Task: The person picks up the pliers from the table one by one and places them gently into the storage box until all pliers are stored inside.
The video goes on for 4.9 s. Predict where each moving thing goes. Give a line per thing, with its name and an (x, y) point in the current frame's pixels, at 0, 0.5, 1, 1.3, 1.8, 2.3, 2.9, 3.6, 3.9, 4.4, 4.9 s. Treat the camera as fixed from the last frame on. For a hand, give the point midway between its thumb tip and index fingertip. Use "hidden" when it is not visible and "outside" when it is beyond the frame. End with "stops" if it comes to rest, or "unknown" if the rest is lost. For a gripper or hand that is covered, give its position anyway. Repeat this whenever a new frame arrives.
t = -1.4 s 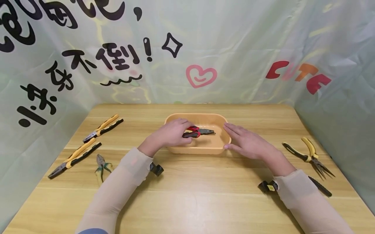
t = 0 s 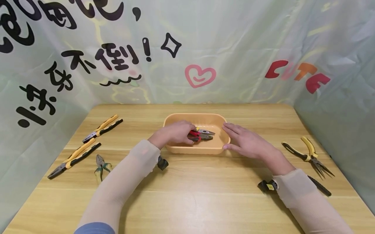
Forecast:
left hand: (197, 138) (197, 141) (197, 141) (196, 140) (196, 137) (187, 135) (172, 137) (150, 139) (139, 142) (125, 148) (121, 155)

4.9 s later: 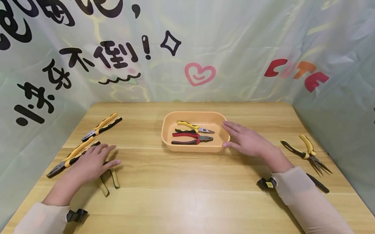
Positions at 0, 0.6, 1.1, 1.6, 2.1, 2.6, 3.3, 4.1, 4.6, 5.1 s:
green and pale yellow pliers: (108, 175) (108, 175) (107, 173) (105, 171) (103, 169) (105, 165) (108, 163) (111, 156) (116, 147) (119, 141)
left hand: (120, 154) (121, 162) (121, 164) (117, 167) (111, 163) (112, 163) (111, 163) (116, 156) (119, 148) (123, 142)

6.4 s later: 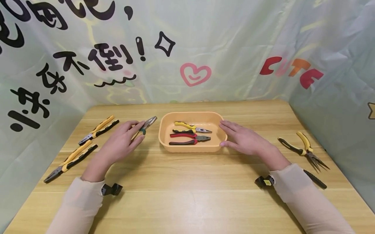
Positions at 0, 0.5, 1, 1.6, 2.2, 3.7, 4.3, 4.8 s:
green and pale yellow pliers: (141, 130) (150, 126) (159, 125) (170, 124) (181, 120) (192, 125) (191, 127) (190, 127)
left hand: (147, 129) (156, 125) (165, 125) (176, 124) (188, 121) (198, 128) stops

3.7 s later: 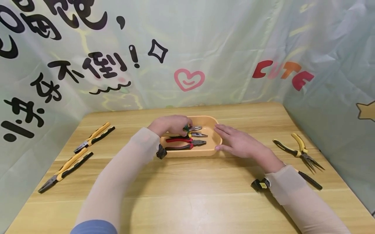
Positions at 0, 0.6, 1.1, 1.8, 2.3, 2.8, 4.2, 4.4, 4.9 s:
left hand: (193, 132) (192, 134) (191, 132) (189, 131) (183, 128) (171, 128) (128, 138) (122, 139) (101, 148)

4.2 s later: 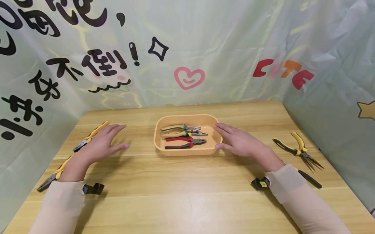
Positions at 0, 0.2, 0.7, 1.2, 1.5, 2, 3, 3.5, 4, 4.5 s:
large orange-yellow and black pliers: (60, 171) (60, 171) (60, 171) (60, 171) (60, 171) (73, 162) (71, 162) (72, 162) (72, 160) (74, 158)
left hand: (128, 136) (122, 138) (101, 147) (91, 152) (83, 155) (78, 160) (78, 161) (80, 160) (80, 156) (83, 153)

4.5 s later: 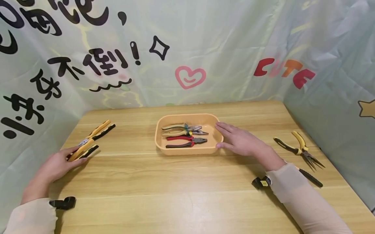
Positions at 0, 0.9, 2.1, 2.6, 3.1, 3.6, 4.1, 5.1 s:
large orange-yellow and black pliers: (76, 157) (81, 160) (80, 157) (84, 153) (91, 149) (99, 145) (105, 141) (121, 132)
left hand: (84, 152) (89, 159) (85, 158) (88, 151) (95, 148) (102, 144) (109, 141) (126, 134)

